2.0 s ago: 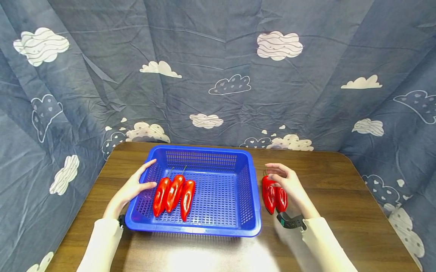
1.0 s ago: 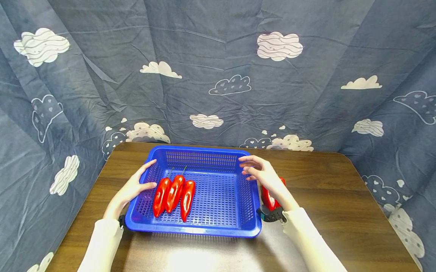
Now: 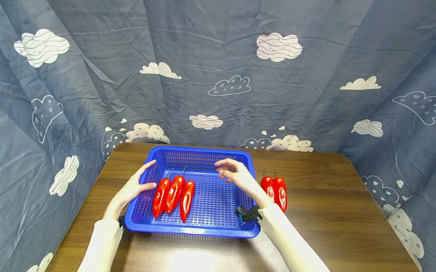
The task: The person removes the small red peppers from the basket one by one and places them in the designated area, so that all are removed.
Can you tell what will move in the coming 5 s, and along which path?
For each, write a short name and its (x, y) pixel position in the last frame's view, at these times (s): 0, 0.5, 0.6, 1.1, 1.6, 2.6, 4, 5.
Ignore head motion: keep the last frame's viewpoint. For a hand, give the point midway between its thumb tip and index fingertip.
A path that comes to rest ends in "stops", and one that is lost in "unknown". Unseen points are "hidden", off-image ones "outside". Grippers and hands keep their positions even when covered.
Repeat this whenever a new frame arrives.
small red pepper: (187, 199) (187, 199) (187, 199) (187, 199) (187, 199) (186, 201) (190, 194) (200, 183)
right hand: (224, 168) (212, 173) (211, 173) (204, 176) (200, 183) (195, 191) (197, 183) (205, 172)

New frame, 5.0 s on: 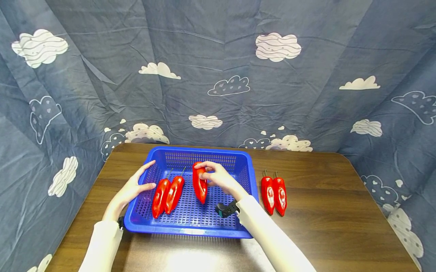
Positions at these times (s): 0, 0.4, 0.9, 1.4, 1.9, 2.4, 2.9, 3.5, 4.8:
small red pepper: (200, 183) (204, 180) (211, 179) (218, 179) (225, 179) (232, 178) (241, 177) (249, 178) (266, 181)
right hand: (204, 172) (209, 171) (216, 169) (223, 168) (230, 168) (238, 167) (246, 166) (254, 166) (270, 168)

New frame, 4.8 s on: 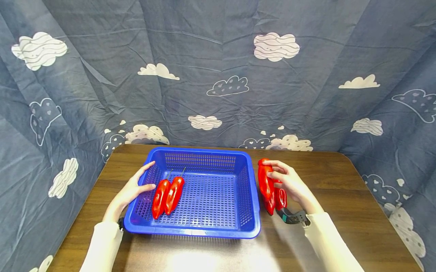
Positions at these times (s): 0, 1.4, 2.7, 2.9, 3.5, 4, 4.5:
small red pepper: (266, 181) (284, 185) (293, 191) (294, 192) (295, 196) (294, 196) (291, 196)
right hand: (270, 168) (286, 172) (295, 180) (296, 181) (298, 184) (298, 186) (294, 186)

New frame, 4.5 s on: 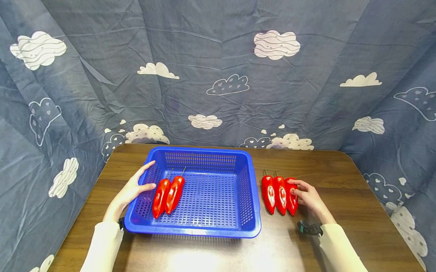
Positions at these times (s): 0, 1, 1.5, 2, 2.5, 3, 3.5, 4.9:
right hand: (295, 186) (302, 179) (292, 174) (284, 169) (273, 167) (264, 166) (253, 164) (225, 170)

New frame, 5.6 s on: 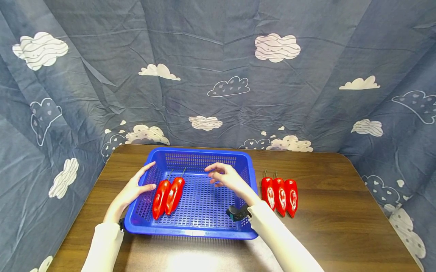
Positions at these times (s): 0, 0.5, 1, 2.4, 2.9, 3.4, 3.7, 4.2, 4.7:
small red pepper: (174, 195) (174, 195) (174, 195) (174, 195) (174, 196) (177, 198) (179, 199) (182, 196) (184, 190)
right hand: (215, 173) (206, 174) (199, 178) (185, 189) (183, 189) (183, 192) (185, 192) (186, 189) (188, 184)

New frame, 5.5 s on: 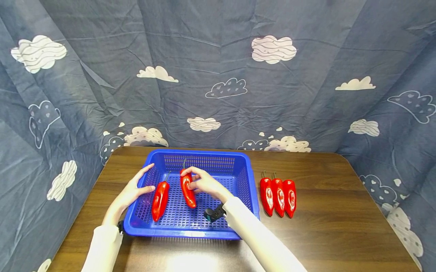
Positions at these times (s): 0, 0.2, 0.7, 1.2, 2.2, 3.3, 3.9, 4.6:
small red pepper: (187, 189) (190, 187) (196, 185) (204, 182) (218, 180) (233, 178) (240, 178) (252, 178)
right hand: (192, 182) (194, 180) (200, 176) (208, 173) (222, 171) (237, 169) (244, 168) (256, 168)

